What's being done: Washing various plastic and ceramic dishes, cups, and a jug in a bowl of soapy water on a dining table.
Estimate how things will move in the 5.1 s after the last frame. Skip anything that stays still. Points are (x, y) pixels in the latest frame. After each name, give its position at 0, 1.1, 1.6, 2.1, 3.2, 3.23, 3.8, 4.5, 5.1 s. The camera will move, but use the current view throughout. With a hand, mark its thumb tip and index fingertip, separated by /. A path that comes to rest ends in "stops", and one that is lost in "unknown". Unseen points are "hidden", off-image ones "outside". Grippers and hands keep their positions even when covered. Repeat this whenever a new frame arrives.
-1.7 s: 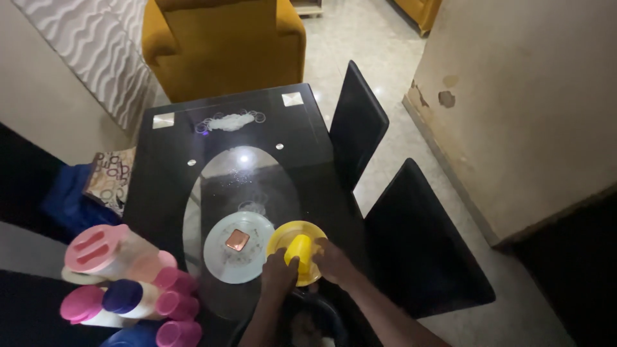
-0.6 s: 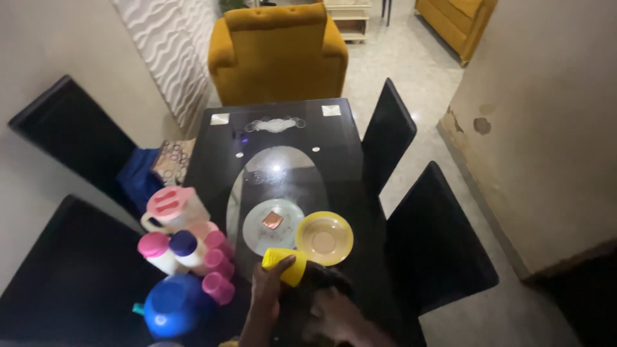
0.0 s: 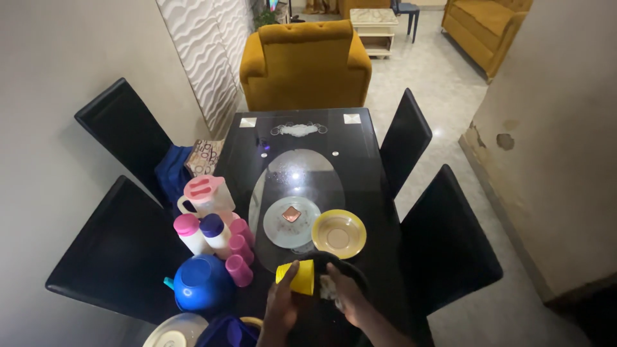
yellow plastic cup: (297, 277) (301, 280) (301, 280) (300, 277) (301, 275) (300, 272) (282, 258) (279, 205) (283, 234)
whitish dishcloth: (329, 287) (328, 305) (337, 301) (302, 271) hidden hidden hidden hidden hidden
left hand: (295, 265)/(301, 265) (295, 266)/(305, 267) (285, 267)/(300, 270) (289, 269)/(306, 265) (293, 270)/(302, 263) (292, 267)/(303, 263) (270, 250)/(285, 248) (266, 191)/(276, 189) (267, 220)/(289, 219)
right hand: (330, 269)/(321, 285) (330, 275)/(323, 286) (336, 270)/(335, 290) (314, 290)/(311, 279) (294, 295)/(296, 288) (296, 292)/(296, 285) (287, 280)/(285, 257) (280, 222)/(285, 217) (287, 257)/(287, 248)

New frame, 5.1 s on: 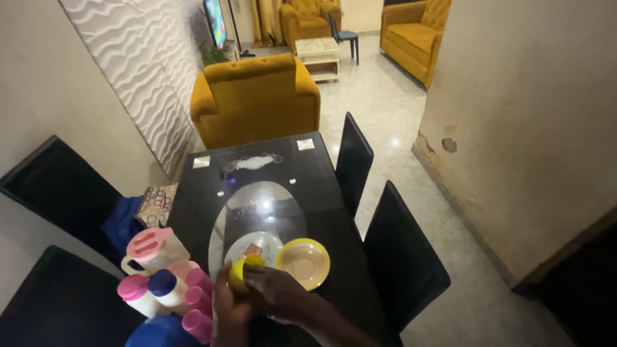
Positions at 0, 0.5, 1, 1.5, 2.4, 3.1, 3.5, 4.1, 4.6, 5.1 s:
yellow plastic cup: (245, 274) (249, 284) (244, 318) (253, 313) (245, 322) (259, 321) (241, 321) (249, 328) (257, 319) (243, 331)
whitish dishcloth: hidden hidden hidden hidden (241, 346) (241, 340) (240, 337) hidden hidden outside
left hand: (227, 262)/(251, 257) (235, 279)/(255, 272) (231, 307)/(249, 293) (240, 297)/(248, 299) (230, 308)/(244, 308) (250, 309)/(255, 310) (249, 326)/(246, 314) (238, 316)/(245, 317) (241, 308)/(248, 306) (228, 316)/(243, 312)
right hand: (246, 300)/(247, 290) (255, 321)/(240, 301) (254, 335)/(243, 318) (246, 344)/(244, 336) outside/(238, 338) outside/(254, 346) (240, 337)/(242, 324) outside outside outside

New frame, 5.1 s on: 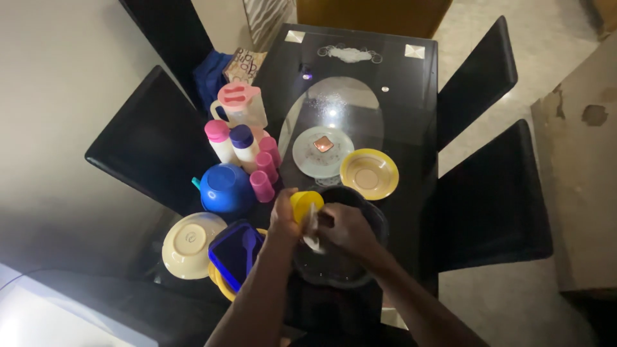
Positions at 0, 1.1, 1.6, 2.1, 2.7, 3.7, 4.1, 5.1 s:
yellow plastic cup: (306, 205) (317, 214) (318, 215) (316, 215) (295, 186) (307, 188) (306, 192) (319, 187)
whitish dishcloth: (312, 229) (316, 258) (332, 232) (329, 246) (321, 213) (321, 217) (320, 214) (334, 209)
left hand: (296, 187)/(309, 190) (309, 193)/(313, 194) (320, 193)/(318, 196) (318, 193)/(320, 196) (282, 171)/(290, 167) (294, 179)/(309, 172) (306, 172)/(313, 172) (313, 173)/(331, 182)
right hand: (312, 228)/(319, 219) (328, 222)/(321, 224) (324, 219)/(327, 209) (328, 219)/(330, 216) (329, 200)/(322, 192) (329, 189)/(329, 181) (322, 194)/(318, 184) (335, 199)/(335, 181)

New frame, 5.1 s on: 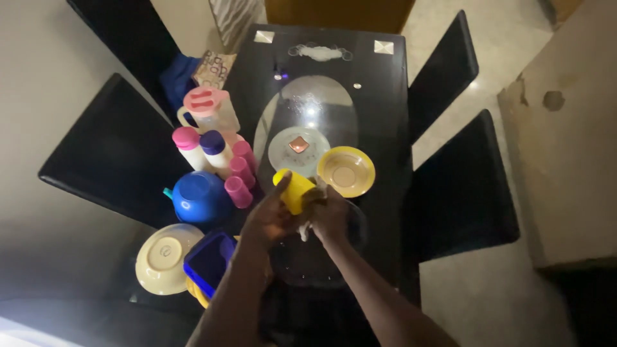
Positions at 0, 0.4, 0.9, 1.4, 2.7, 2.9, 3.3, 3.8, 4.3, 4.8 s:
yellow plastic cup: (294, 191) (282, 193) (289, 209) (292, 199) (294, 207) (294, 205) (292, 205) (291, 207) (288, 194) (310, 210)
whitish dishcloth: (310, 212) (326, 226) (326, 233) (321, 237) (315, 236) (319, 240) (319, 242) (320, 239) (299, 236) (315, 174)
left hand: (286, 176)/(306, 184) (290, 197)/(288, 183) (282, 208)/(286, 203) (283, 196)/(291, 192) (282, 200)/(286, 198) (281, 199)/(284, 196) (280, 199)/(285, 196) (279, 200)/(282, 198) (279, 195)/(288, 194) (300, 192)/(309, 193)
right hand: (311, 201)/(310, 183) (307, 244)/(322, 205) (329, 209)/(325, 220) (325, 223)/(320, 224) (305, 222)/(306, 219) (312, 220)/(311, 222) (329, 205)/(327, 224) (327, 207)/(333, 222) (306, 198)/(297, 185) (313, 176)/(313, 169)

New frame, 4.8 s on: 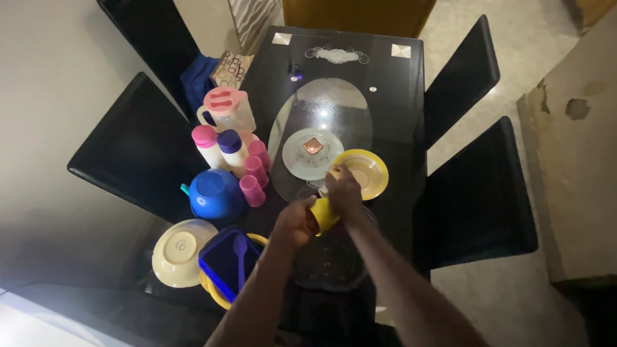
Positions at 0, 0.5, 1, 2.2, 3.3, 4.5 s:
yellow plastic cup: (324, 215) (329, 195) (313, 203) (303, 188) (310, 194) (308, 194)
whitish dishcloth: (330, 180) hidden hidden hidden (320, 208) (321, 207)
left hand: (314, 197)/(324, 199) (285, 184)/(310, 182) (295, 180)/(317, 178) (282, 186)/(308, 185) (289, 190)/(312, 187) (289, 185)/(315, 186)
right hand: (328, 182)/(328, 175) (298, 193)/(292, 183) (316, 197)/(315, 176) (309, 201)/(317, 184) (331, 190)/(312, 191) (322, 202)/(315, 193)

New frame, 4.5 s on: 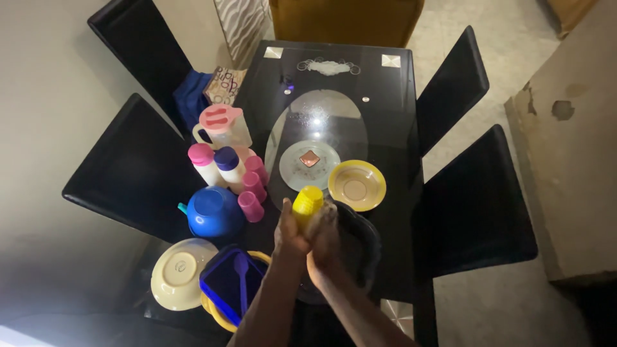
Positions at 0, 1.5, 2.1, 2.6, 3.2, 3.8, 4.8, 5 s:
yellow plastic cup: (308, 205) (324, 220) (329, 202) (312, 206) (310, 207) (309, 207) (328, 226) (326, 230)
whitish dishcloth: (321, 219) (327, 198) (353, 195) (332, 218) (290, 205) (325, 206) (353, 233) (356, 239)
left hand: (287, 197)/(315, 197) (305, 193)/(321, 197) (336, 218)/(329, 192) (312, 195)/(324, 190) (319, 205)/(313, 188) (300, 195)/(306, 199) (325, 203)/(327, 194) (333, 229)/(325, 203)
right hand: (322, 214)/(314, 205) (315, 197)/(306, 199) (324, 211)/(308, 206) (316, 223)/(302, 214) (303, 193)/(300, 172) (322, 199)/(313, 188) (336, 201)/(331, 199) (326, 217)/(333, 204)

